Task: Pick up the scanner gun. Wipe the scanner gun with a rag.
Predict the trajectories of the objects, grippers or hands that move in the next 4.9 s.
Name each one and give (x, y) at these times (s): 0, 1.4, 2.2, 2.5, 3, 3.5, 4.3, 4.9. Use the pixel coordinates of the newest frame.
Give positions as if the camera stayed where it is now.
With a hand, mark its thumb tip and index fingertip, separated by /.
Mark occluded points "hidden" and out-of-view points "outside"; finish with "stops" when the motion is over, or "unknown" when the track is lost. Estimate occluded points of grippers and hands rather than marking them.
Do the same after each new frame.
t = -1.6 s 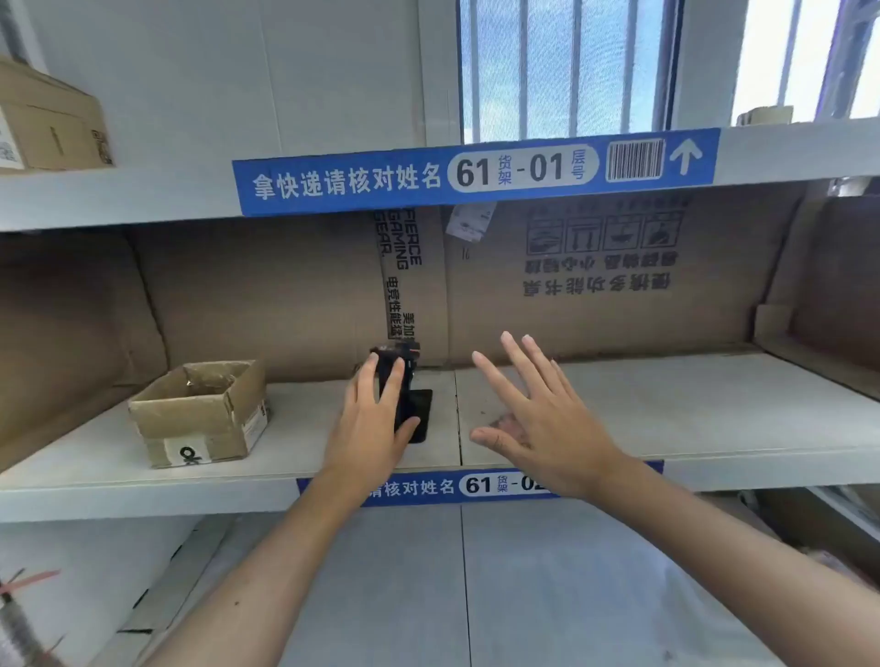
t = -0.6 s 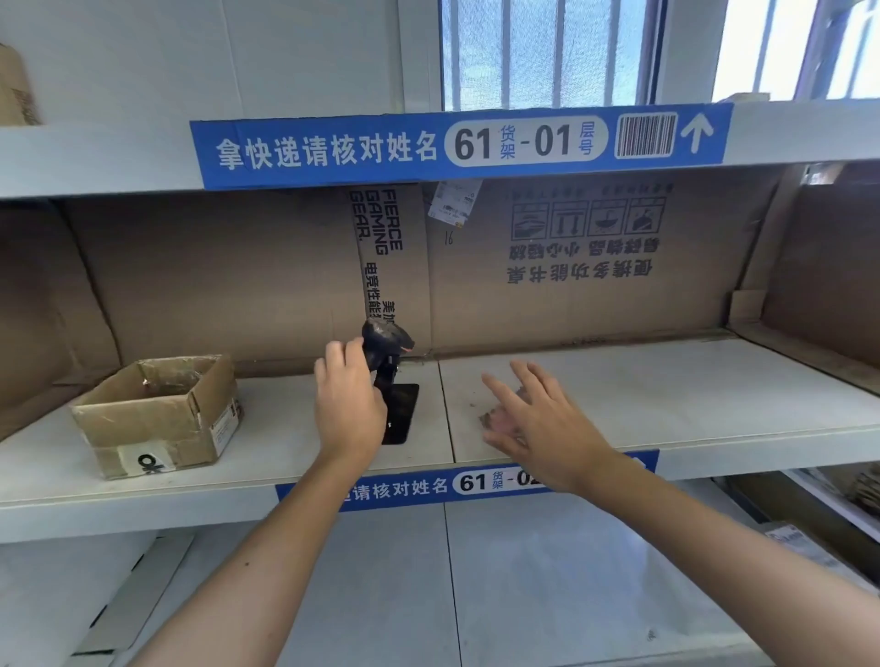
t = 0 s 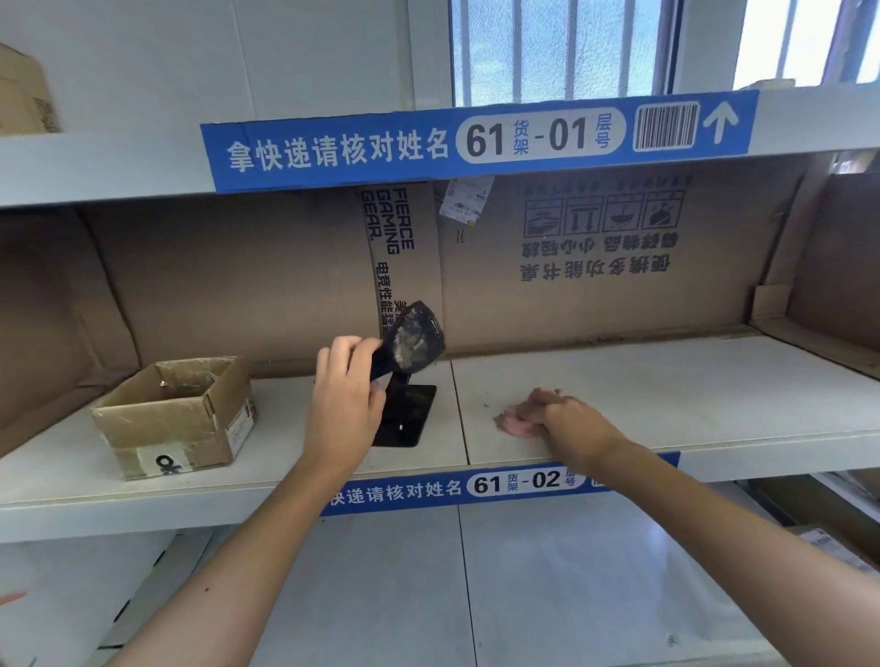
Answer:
black and orange scanner gun: (400, 347) (475, 387) (500, 391) (459, 395) (450, 408) (438, 423) (435, 412) (392, 404)
pink rag: (521, 419) (546, 365) (579, 365) (506, 374) (517, 350) (485, 368) (484, 363) (429, 401)
left hand: (367, 387)/(376, 347) (428, 412)/(445, 390) (443, 413)/(468, 391) (435, 408)/(458, 391) (399, 412)/(417, 394) (393, 410)/(413, 402) (392, 415)/(412, 394) (393, 414)/(398, 397)
right hand: (555, 433)/(514, 418) (585, 409)/(547, 366) (619, 409)/(583, 364) (551, 400)/(504, 372) (552, 382)/(522, 346) (523, 403)/(487, 369) (516, 398)/(489, 359) (481, 441)/(427, 408)

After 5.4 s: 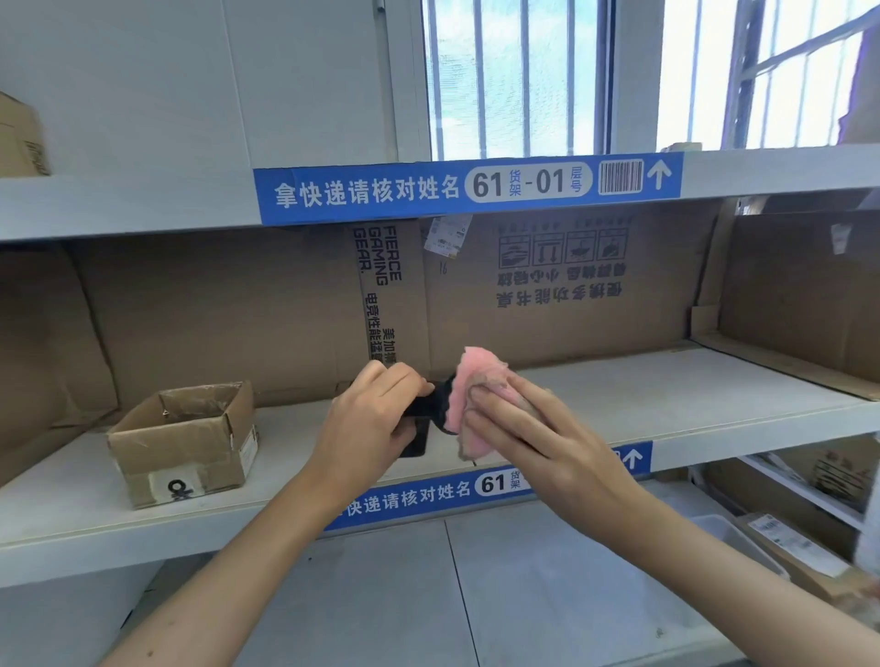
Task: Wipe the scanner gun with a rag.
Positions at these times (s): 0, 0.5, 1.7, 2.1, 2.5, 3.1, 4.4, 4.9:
black and orange scanner gun: (435, 404) (460, 382) (409, 390) (433, 379) (431, 387) (425, 386) (433, 387) (422, 370)
pink rag: (478, 396) (493, 415) (454, 378) (510, 395) (482, 353) (462, 386) (486, 370) (476, 361)
left hand: (406, 423)/(422, 397) (414, 412)/(428, 386) (418, 407)/(412, 384) (398, 407)/(403, 382) (407, 409)/(410, 384) (413, 405)/(417, 385) (408, 416)/(412, 392) (425, 416)/(411, 389)
right hand: (519, 426)/(474, 403) (522, 455)/(496, 437) (501, 407)/(450, 384) (524, 423)/(509, 385) (497, 371)/(481, 336) (487, 418)/(460, 384) (506, 393)/(492, 357) (488, 388)/(478, 347)

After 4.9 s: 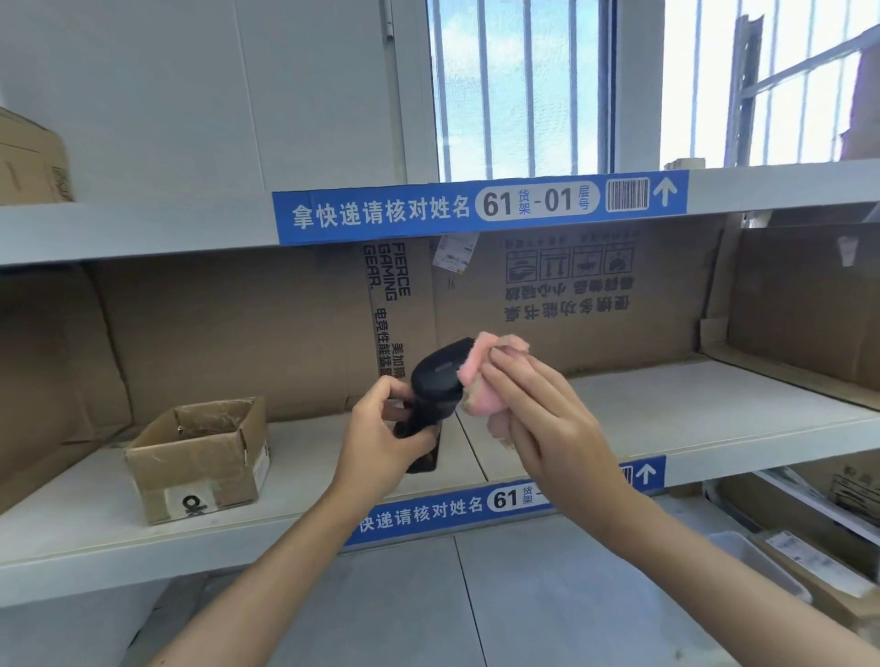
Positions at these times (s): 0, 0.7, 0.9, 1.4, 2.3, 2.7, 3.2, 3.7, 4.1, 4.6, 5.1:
black and orange scanner gun: (435, 385) (423, 378) (423, 385) (414, 362) (418, 368) (422, 389) (421, 400) (427, 390) (459, 395) (525, 372) (545, 375)
pink rag: (488, 377) (447, 395) (455, 412) (430, 388) (431, 434) (459, 393) (483, 488) (453, 423) (516, 463) (549, 414) (549, 425)
left hand: (438, 431)/(424, 405) (445, 440)/(424, 397) (439, 440)/(422, 397) (397, 368)/(429, 373) (409, 368)/(432, 383) (410, 378)/(432, 380) (399, 387)/(424, 385) (433, 390)/(451, 389) (452, 383)/(465, 381) (528, 400)/(511, 356) (542, 390)/(540, 347)
right hand: (500, 404)/(490, 362) (477, 430)/(441, 406) (486, 424)/(451, 405) (461, 406)/(425, 387) (471, 464)/(422, 450) (481, 414)/(455, 385) (511, 484)/(467, 473) (484, 440)/(451, 408) (546, 473)/(506, 454) (569, 419)/(547, 376) (568, 443)/(551, 402)

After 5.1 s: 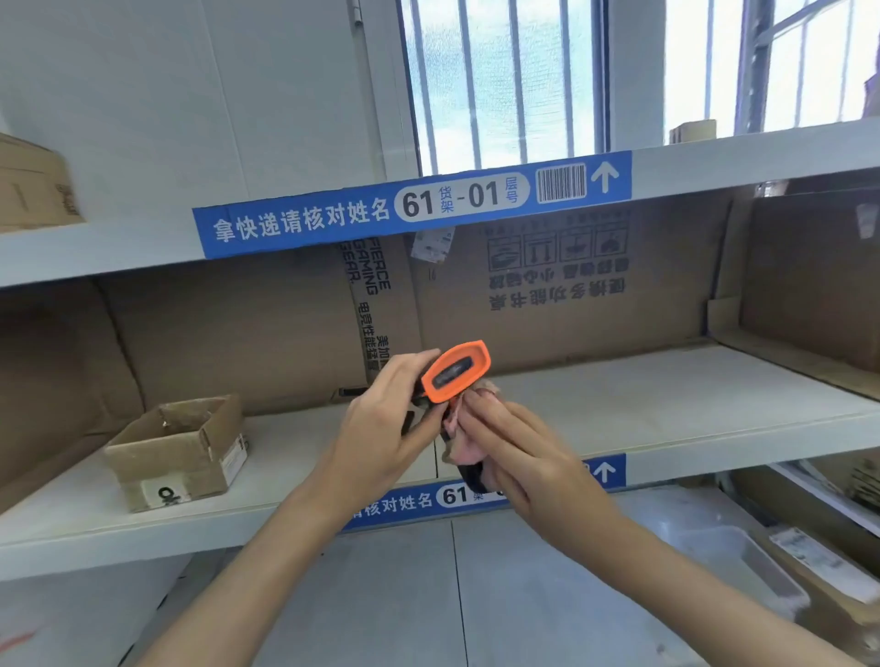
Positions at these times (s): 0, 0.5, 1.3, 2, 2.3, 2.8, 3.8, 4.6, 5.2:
black and orange scanner gun: (451, 382) (474, 394) (500, 364) (510, 380) (509, 362) (520, 359) (503, 398) (510, 417) (502, 430)
pink rag: (465, 430) (504, 443) (508, 422) (545, 384) (521, 419) (509, 421) (566, 409) (547, 440) (544, 431)
left hand: (446, 398)/(446, 353) (459, 410)/(461, 361) (487, 387)/(491, 342) (504, 410)/(501, 357) (475, 399)/(488, 349) (477, 378)/(500, 343) (487, 433)/(499, 388) (506, 453)/(502, 414) (518, 457)/(497, 421)
right hand: (486, 448)/(465, 407) (523, 457)/(508, 418) (540, 451)/(505, 413) (558, 416)/(551, 371) (537, 449)/(511, 414) (530, 445)/(502, 413) (586, 439)/(569, 403) (567, 474)/(540, 447) (567, 451)/(541, 411)

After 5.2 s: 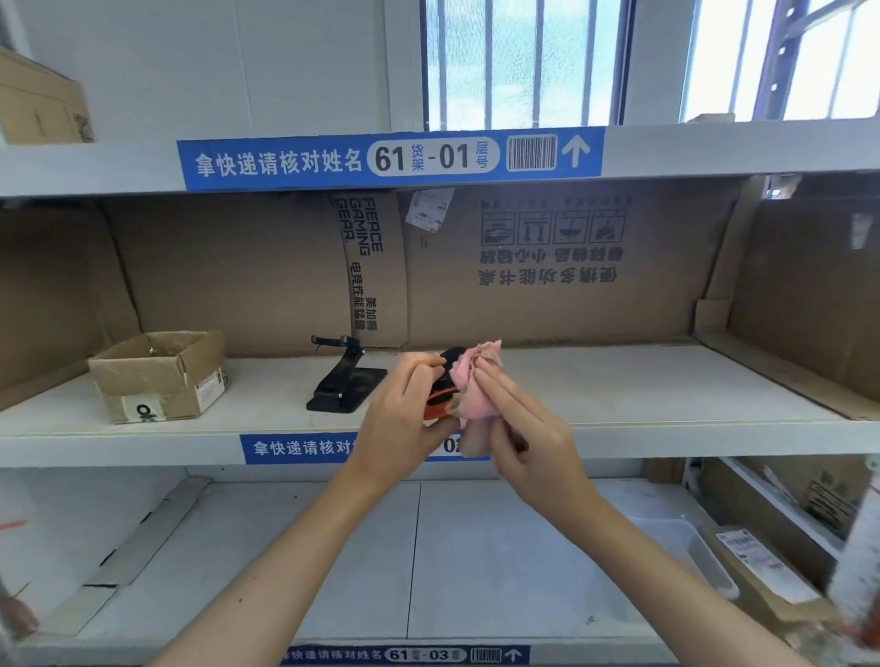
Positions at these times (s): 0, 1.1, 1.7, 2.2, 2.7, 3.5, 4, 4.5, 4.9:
black and orange scanner gun: (445, 385) (462, 400) (467, 408) (466, 407) (441, 380) (399, 366) (385, 371) (372, 397) (366, 398)
pink rag: (476, 386) (505, 392) (501, 394) (508, 412) (477, 401) (448, 422) (419, 421) (417, 403) (430, 465)
left hand: (458, 412)/(441, 376) (452, 429)/(444, 388) (443, 419)/(458, 391) (442, 425)/(446, 405) (416, 409)/(413, 383) (367, 385)/(367, 363) (360, 391)/(353, 369) (344, 420)/(329, 396) (334, 418)/(325, 393)
right hand: (491, 405)/(479, 369) (519, 411)/(506, 374) (514, 417)/(508, 374) (517, 433)/(513, 393) (499, 442)/(470, 402) (475, 459)/(439, 420) (446, 446)/(413, 413) (432, 426)/(413, 394) (439, 485)/(425, 451)

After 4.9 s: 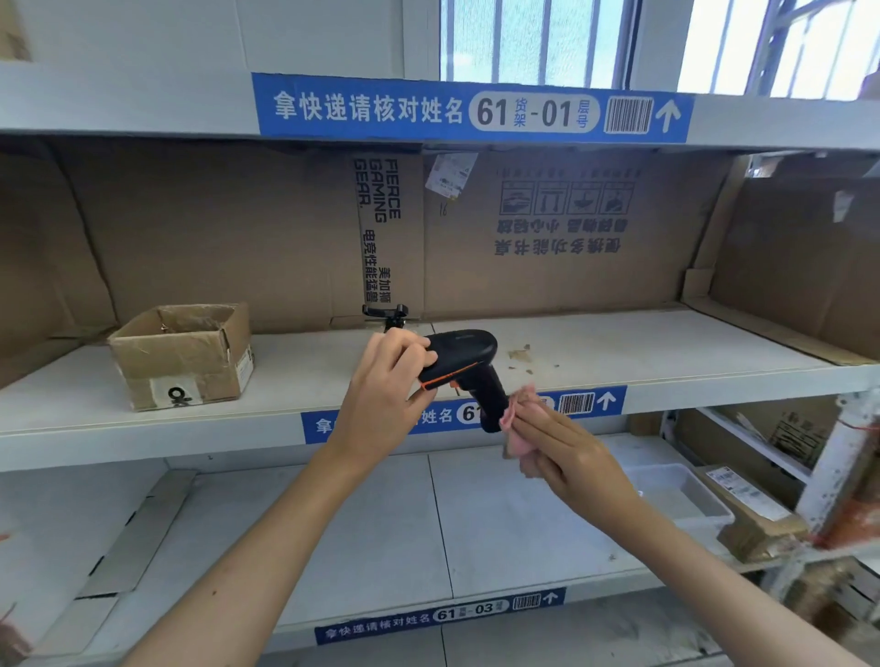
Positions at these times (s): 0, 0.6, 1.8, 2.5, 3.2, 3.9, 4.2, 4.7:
black and orange scanner gun: (465, 363) (462, 369) (467, 360) (446, 352) (442, 340) (452, 333) (469, 333) (470, 326)
pink rag: (521, 426) (507, 411) (550, 411) (523, 433) (493, 432) (487, 429) (490, 401) (506, 384)
left hand: (427, 386)/(424, 360) (431, 396)/(426, 364) (433, 377)/(426, 352) (419, 362)/(403, 344) (421, 354)/(400, 338) (430, 349)/(406, 337) (445, 345)/(416, 340) (447, 345)/(430, 328)
right hand: (532, 445)/(516, 413) (525, 433)/(503, 395) (562, 426)/(545, 387) (537, 462)/(517, 430) (499, 455)/(497, 407) (508, 444)/(503, 405) (524, 427)/(494, 394) (530, 403)/(507, 378)

